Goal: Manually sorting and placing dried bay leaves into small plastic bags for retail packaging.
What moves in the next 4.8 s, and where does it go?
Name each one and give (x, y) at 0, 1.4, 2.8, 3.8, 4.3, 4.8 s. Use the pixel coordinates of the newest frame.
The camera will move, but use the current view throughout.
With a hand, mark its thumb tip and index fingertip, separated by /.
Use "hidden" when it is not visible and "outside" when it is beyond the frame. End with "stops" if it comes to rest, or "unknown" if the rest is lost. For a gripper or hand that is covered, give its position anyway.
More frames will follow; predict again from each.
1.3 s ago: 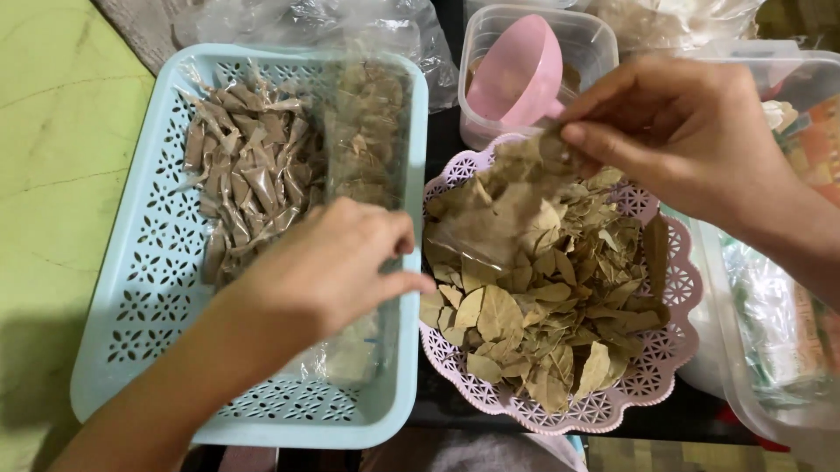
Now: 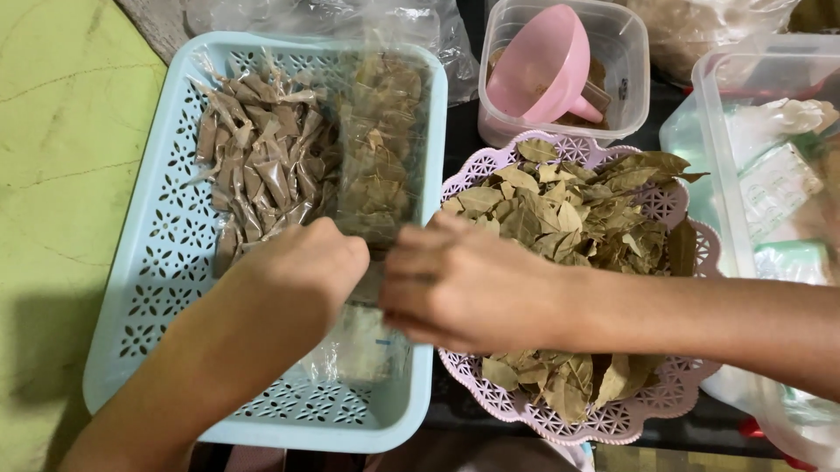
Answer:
clear bag filled with bay leaves: (365, 269) (369, 239) stops
small clear plastic bag: hidden (481, 276) (502, 249) (508, 289) stops
small clear plastic bag: hidden hidden (576, 216) (593, 178) (600, 161) (582, 170)
left hand: (307, 271)/(323, 301) (504, 312)/(473, 275) (485, 251)/(492, 235) (502, 279)/(509, 270) stops
right hand: (385, 335)/(389, 317) (523, 264)/(522, 252) (640, 188)/(639, 177) (621, 166)/(635, 175) (650, 142)/(648, 126) (614, 157)/(608, 143)

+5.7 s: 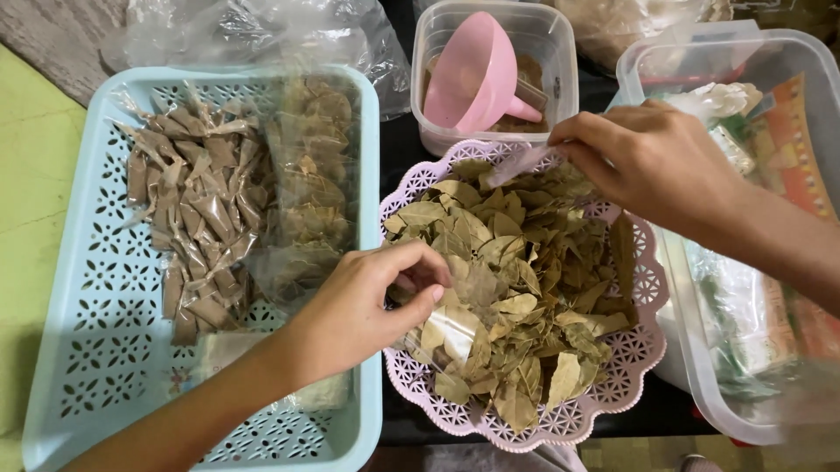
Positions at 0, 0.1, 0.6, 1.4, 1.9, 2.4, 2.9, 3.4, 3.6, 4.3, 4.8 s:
small clear plastic bag: (446, 315) (453, 323) (473, 314) (465, 311) (454, 306) (460, 305) (459, 315) (458, 327) (462, 323) (465, 300) (464, 303)
small clear plastic bag: (532, 170) (533, 166) (514, 163) hidden hidden (550, 184) stops
left hand: (440, 298)/(449, 290) (447, 305)/(454, 302) (469, 288)/(478, 283) (461, 299)/(467, 283) (456, 284)/(457, 271) (463, 295)/(473, 279) (468, 307)/(476, 299) (471, 333)/(466, 326) (478, 339)/(480, 320) (467, 318)/(465, 303) (469, 318)/(469, 303)
right hand: (561, 150)/(555, 138) (561, 145)/(558, 134) (521, 169)/(515, 155) (524, 172)/(522, 118) (524, 196)/(503, 187) (485, 273)/(491, 268) (496, 279)/(488, 264) (503, 317)/(490, 323) (496, 321)/(482, 305) (517, 246)/(515, 224) (538, 212)/(532, 194)

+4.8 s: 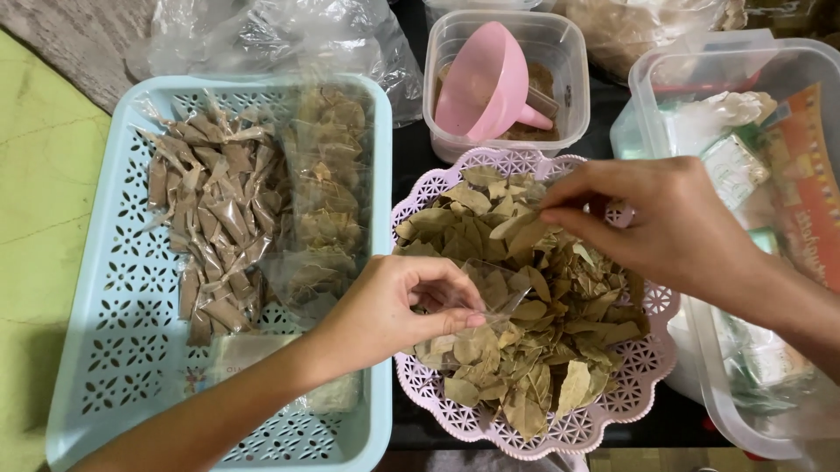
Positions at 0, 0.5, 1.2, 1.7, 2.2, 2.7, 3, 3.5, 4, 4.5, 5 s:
pinch of dried bay leaves: (524, 231) (527, 257) (490, 290) (488, 302) hidden hidden hidden hidden hidden hidden hidden
brownish dried bay leaf: hidden hidden hidden hidden hidden hidden (518, 230) (535, 254) (485, 291) (485, 297) hidden
left hand: (480, 326)/(480, 311) (478, 326)/(473, 311) (480, 325)/(482, 310) (481, 319)/(478, 306) (482, 321)/(485, 301) (481, 321)/(484, 301) (482, 320)/(484, 300) (479, 321)/(482, 298) (476, 319)/(491, 293) (481, 316)/(482, 303) (477, 317)/(489, 304)
right hand: (549, 223)/(544, 204) (573, 247)/(571, 230) (532, 292)/(509, 264) (555, 247)/(516, 236) (526, 254)/(498, 212) (539, 251)/(524, 240) (549, 220)/(535, 204) (577, 243)/(583, 211) (522, 305)/(503, 270) (524, 294)/(514, 266) (507, 325)/(487, 294)

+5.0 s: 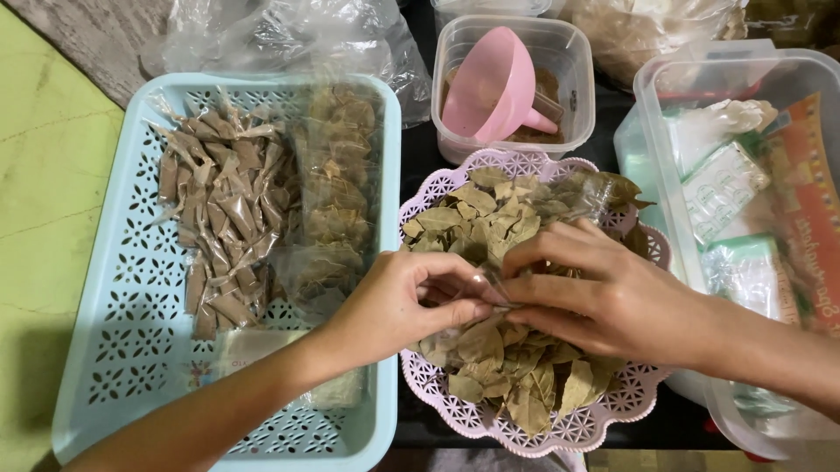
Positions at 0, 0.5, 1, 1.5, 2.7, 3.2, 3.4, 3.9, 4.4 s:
narrow dried bay leaf: hidden hidden hidden hidden (526, 264) (494, 298) hidden hidden hidden
right hand: (513, 323)/(494, 292) (551, 237)/(533, 213) (549, 249)/(531, 242) (578, 241)/(519, 256) (562, 269)/(571, 230) (523, 325)/(493, 297) (548, 241)/(523, 233) (533, 284)/(530, 268) (584, 222)/(589, 206)

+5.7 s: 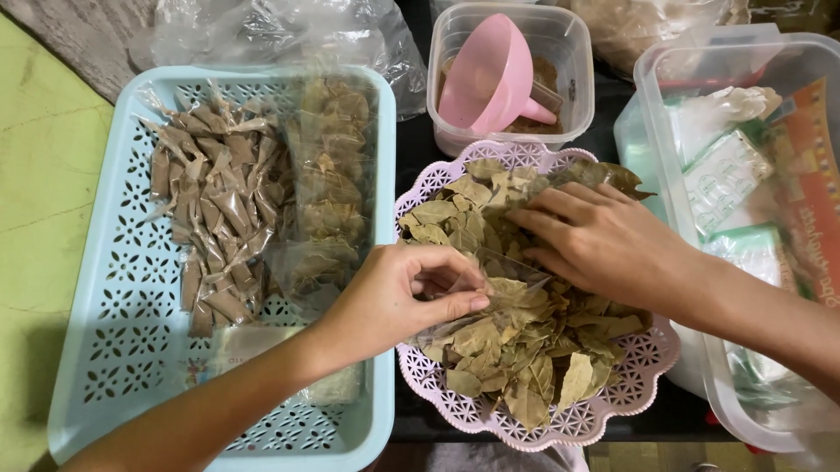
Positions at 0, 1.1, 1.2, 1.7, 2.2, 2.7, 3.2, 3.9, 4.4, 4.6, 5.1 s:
bunch of small bay leaves: hidden hidden hidden (530, 242) (535, 233) (549, 237) (508, 260) (494, 279) (498, 284) (486, 286) (482, 279)
right hand: (532, 256)/(509, 210) (542, 271)/(528, 243) (546, 264)/(533, 243) (545, 262)/(534, 235) (554, 243)/(536, 213) (570, 256)/(567, 226) (530, 293)/(525, 251) (531, 293)/(511, 241) (540, 291)/(528, 278) (528, 295)/(505, 283) (521, 298)/(506, 256)

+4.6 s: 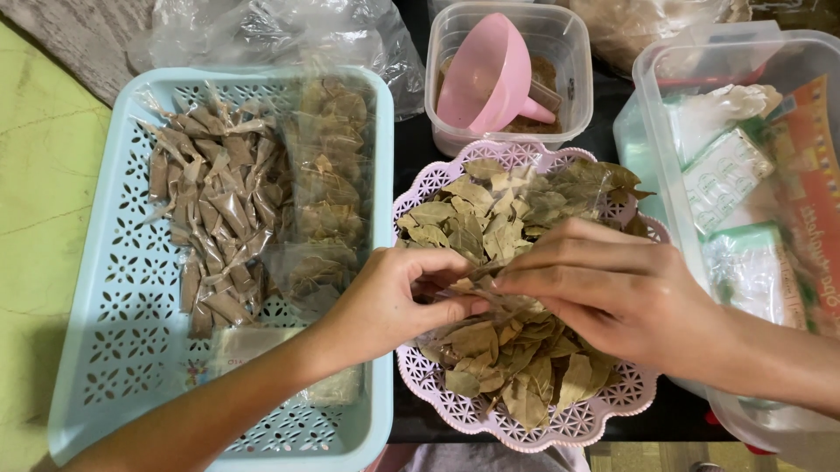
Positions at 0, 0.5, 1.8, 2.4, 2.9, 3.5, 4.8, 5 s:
yellowish dried bay leaf: hidden hidden hidden hidden hidden (520, 246) (481, 272) (471, 282)
left hand: (482, 313)/(488, 298) (482, 305)/(487, 281) (476, 298)/(479, 285) (477, 298)/(483, 281) (479, 298)/(486, 279) (477, 300)/(486, 279) (483, 305)/(494, 277) (479, 304)/(483, 295)
right hand: (524, 294)/(501, 283) (517, 297)/(502, 255) (525, 272)/(487, 238) (555, 284)/(569, 246) (576, 259)/(572, 258) (563, 230)/(547, 218) (516, 270)/(523, 251) (501, 294)/(499, 277)

